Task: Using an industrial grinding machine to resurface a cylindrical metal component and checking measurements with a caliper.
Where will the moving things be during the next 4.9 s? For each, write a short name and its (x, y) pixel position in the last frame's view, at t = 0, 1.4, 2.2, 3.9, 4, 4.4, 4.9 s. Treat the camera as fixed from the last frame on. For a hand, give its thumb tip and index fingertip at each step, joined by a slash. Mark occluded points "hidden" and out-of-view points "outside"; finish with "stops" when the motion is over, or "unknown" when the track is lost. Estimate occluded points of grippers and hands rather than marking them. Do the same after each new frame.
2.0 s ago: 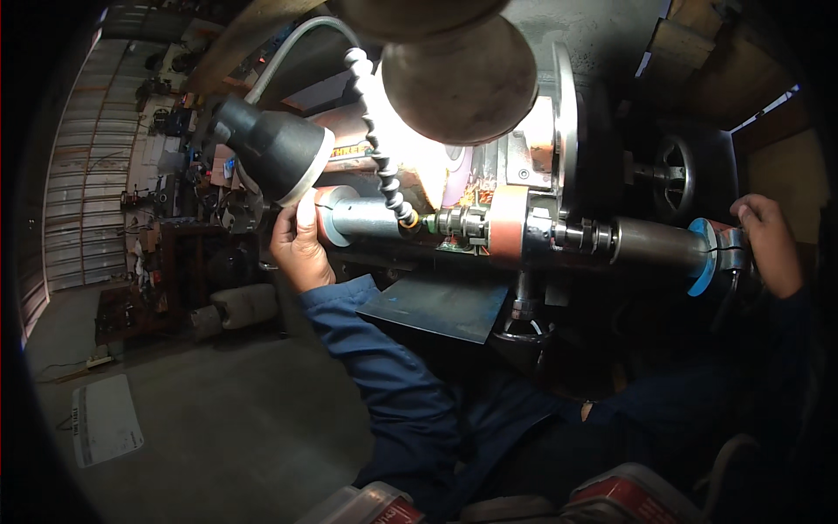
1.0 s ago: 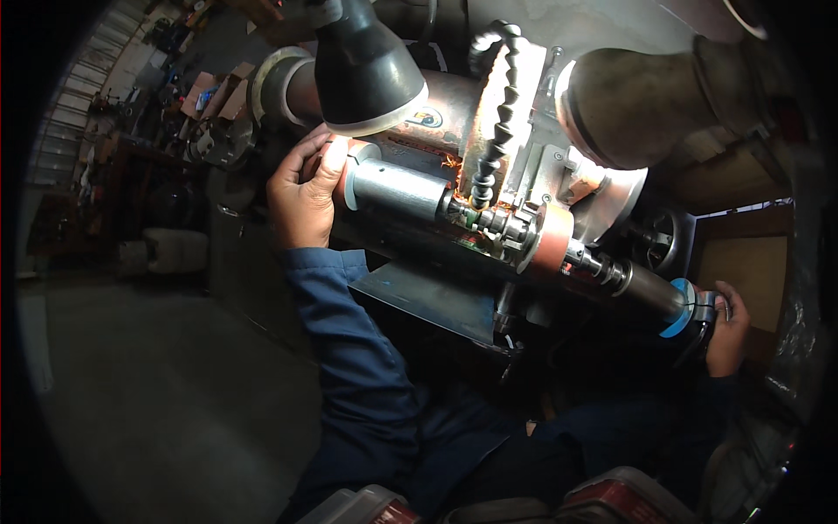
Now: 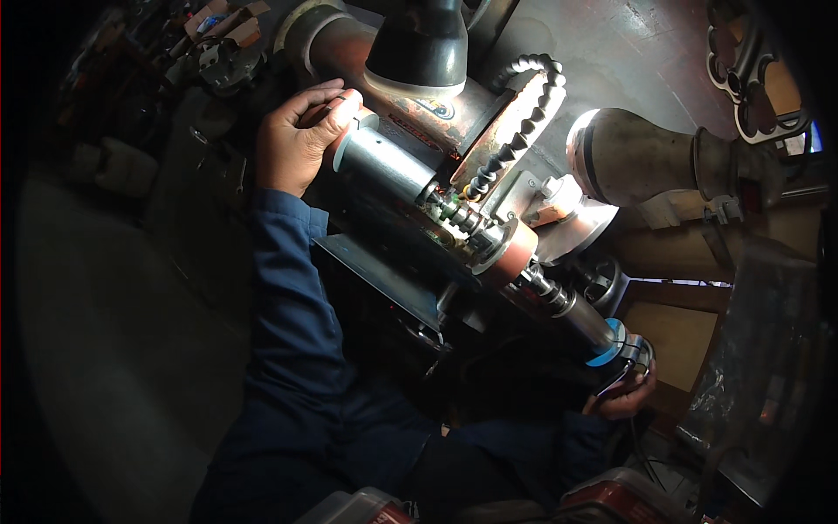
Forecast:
camshaft in cylindrical holding fixture: (501, 249) (506, 249) (525, 252) (505, 253) stops
right hand: (646, 373)/(653, 361) (654, 353)/(653, 340) (647, 334)/(638, 331) unknown

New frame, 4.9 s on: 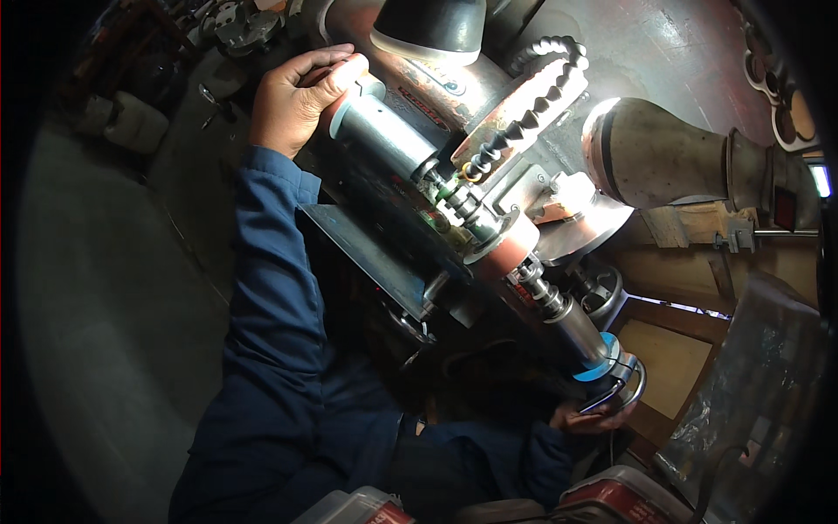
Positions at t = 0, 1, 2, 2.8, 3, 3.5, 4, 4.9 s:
camshaft in cylindrical holding fixture: (498, 241) (520, 248) (518, 247) (497, 240) (494, 245) (490, 240) (498, 236) (523, 248)
left hand: (353, 69)/(350, 54) (369, 73)/(364, 56) (358, 75)/(349, 60) (346, 78)/(342, 64) (344, 77)/(339, 63) (335, 73)/(329, 61) (362, 75)/(361, 61) (303, 13)/(341, 46)
right hand: (599, 411)/(630, 418) (635, 353)/(622, 352) (645, 353)/(651, 342) (642, 371)/(648, 358) (632, 359)/(632, 351) (631, 378)/(641, 370) (629, 397)/(645, 381) (618, 345)/(612, 332)

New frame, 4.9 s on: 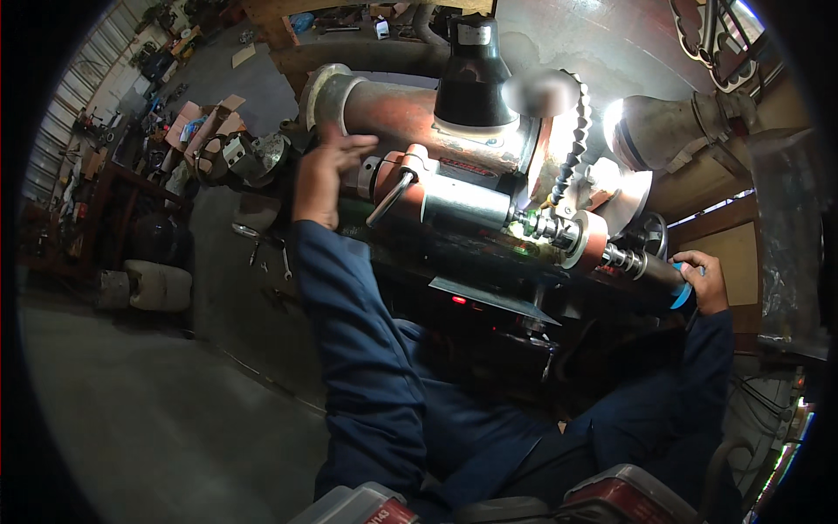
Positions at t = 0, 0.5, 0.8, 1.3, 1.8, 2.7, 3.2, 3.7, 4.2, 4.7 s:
camshaft in cylindrical holding fixture: (580, 238) (580, 238) (581, 236) (578, 233) (581, 236) (550, 239) (543, 239) (556, 234) (566, 230) (575, 230)
left hand: (325, 125)/(365, 144) (358, 126)/(384, 131) (440, 141)/(433, 133) (438, 142)/(433, 134) (423, 128)/(414, 135) (418, 252)/(406, 258) (405, 255)/(390, 233) (411, 254)/(404, 235) (423, 256)/(415, 244) (423, 256)/(415, 250)
right hand: (685, 268)/(676, 261) (683, 268)/(674, 262) (685, 266)/(675, 260) (719, 276)/(722, 265) (718, 281)/(719, 272) (708, 291)/(711, 275) (707, 276)/(705, 263) (715, 282)/(713, 267) (707, 263)/(702, 258) (718, 281)/(716, 270)

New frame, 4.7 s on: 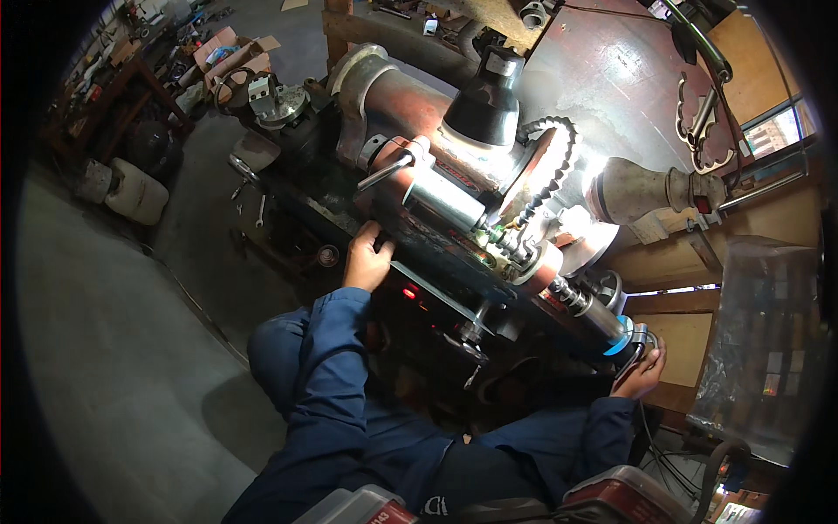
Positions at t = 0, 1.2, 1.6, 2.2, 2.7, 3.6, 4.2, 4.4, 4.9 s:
camshaft in cylindrical holding fixture: (536, 263) (547, 262) (549, 258) (527, 261) (505, 261) (532, 266) stops
left hand: (389, 241)/(384, 233) (394, 239)/(389, 228) (393, 239)/(388, 227) (388, 239)/(385, 243) (377, 235)/(374, 245) (392, 150)/(385, 135) (383, 143)/(375, 133) stops
right hand: (658, 348)/(659, 339) (656, 327)/(648, 326) (656, 326)/(647, 325) (650, 327)/(646, 326) (649, 329)/(645, 326) (639, 368)/(649, 355) (650, 347)/(649, 333) stops

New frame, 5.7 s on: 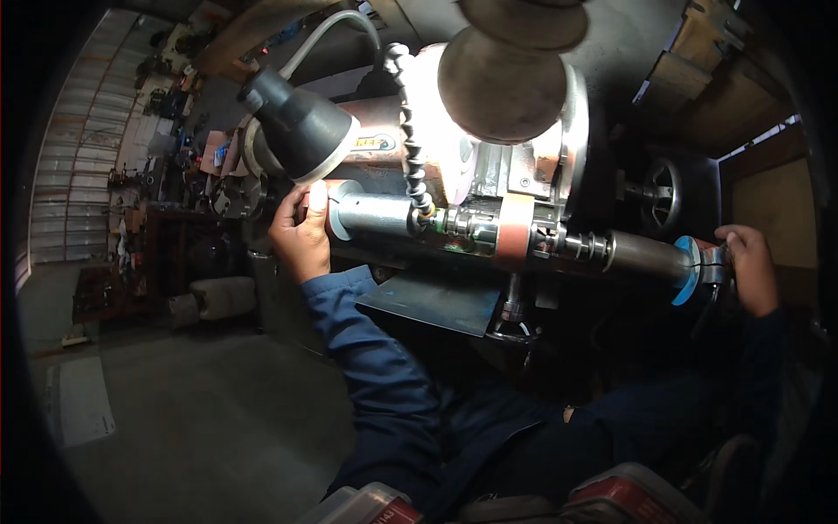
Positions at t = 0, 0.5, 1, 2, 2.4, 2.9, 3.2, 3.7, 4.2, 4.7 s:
camshaft in cylindrical holding fixture: (511, 232) (512, 237) (429, 173) (468, 196) (498, 213) (509, 250) (480, 257) (462, 253) (446, 257) (451, 254)
small metal spindle handwheel with crank: (729, 266) (739, 277) (735, 304) stops
steel vernier caliper: hidden hidden (755, 392) (747, 407) hidden (772, 355) (805, 356) (795, 328) (795, 327) (788, 345)
left hand: (320, 187)/(310, 183) (326, 184)/(315, 180) (295, 156)/(303, 151) (488, 58)/(498, 47) (330, 185)/(331, 170) (334, 209)/(319, 191) (339, 205)/(322, 196) (349, 206)/(330, 193) (348, 212)/(329, 199) (348, 214)/(330, 198)
right hand: (734, 236)/(725, 234) (743, 304)/(753, 272) (704, 339)/(734, 325) (722, 396)/(720, 402) unknown

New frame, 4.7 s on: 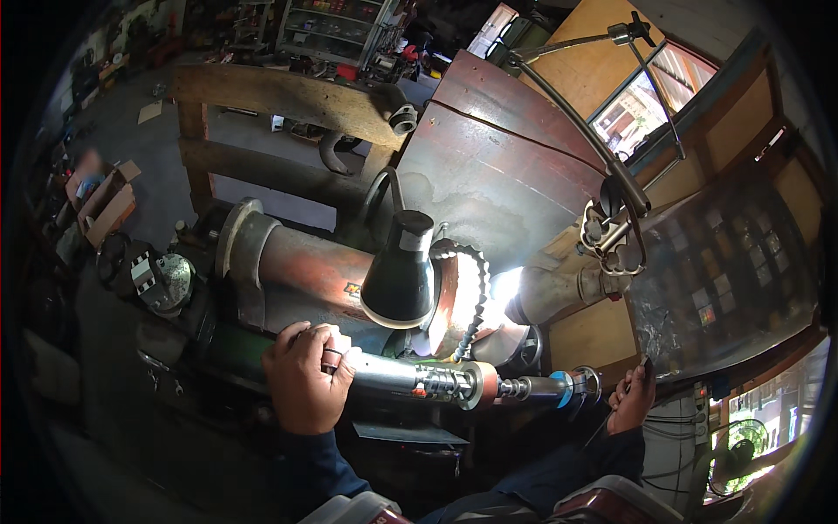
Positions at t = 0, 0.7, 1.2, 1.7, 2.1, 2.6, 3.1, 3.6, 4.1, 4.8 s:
steel vernier caliper: (634, 383) (631, 368) (629, 368) (630, 367) (630, 366) (633, 363) (636, 364) (630, 374) (617, 367) (613, 397)
right hand: (642, 365)/(637, 366) (632, 369)/(629, 369) (629, 368)/(626, 370) (628, 367)/(626, 366) (629, 367)/(624, 362) (636, 363)/(616, 370) (646, 362)/(626, 373) (624, 373)/(619, 366) (605, 371)/(607, 377) (597, 398)/(593, 401)

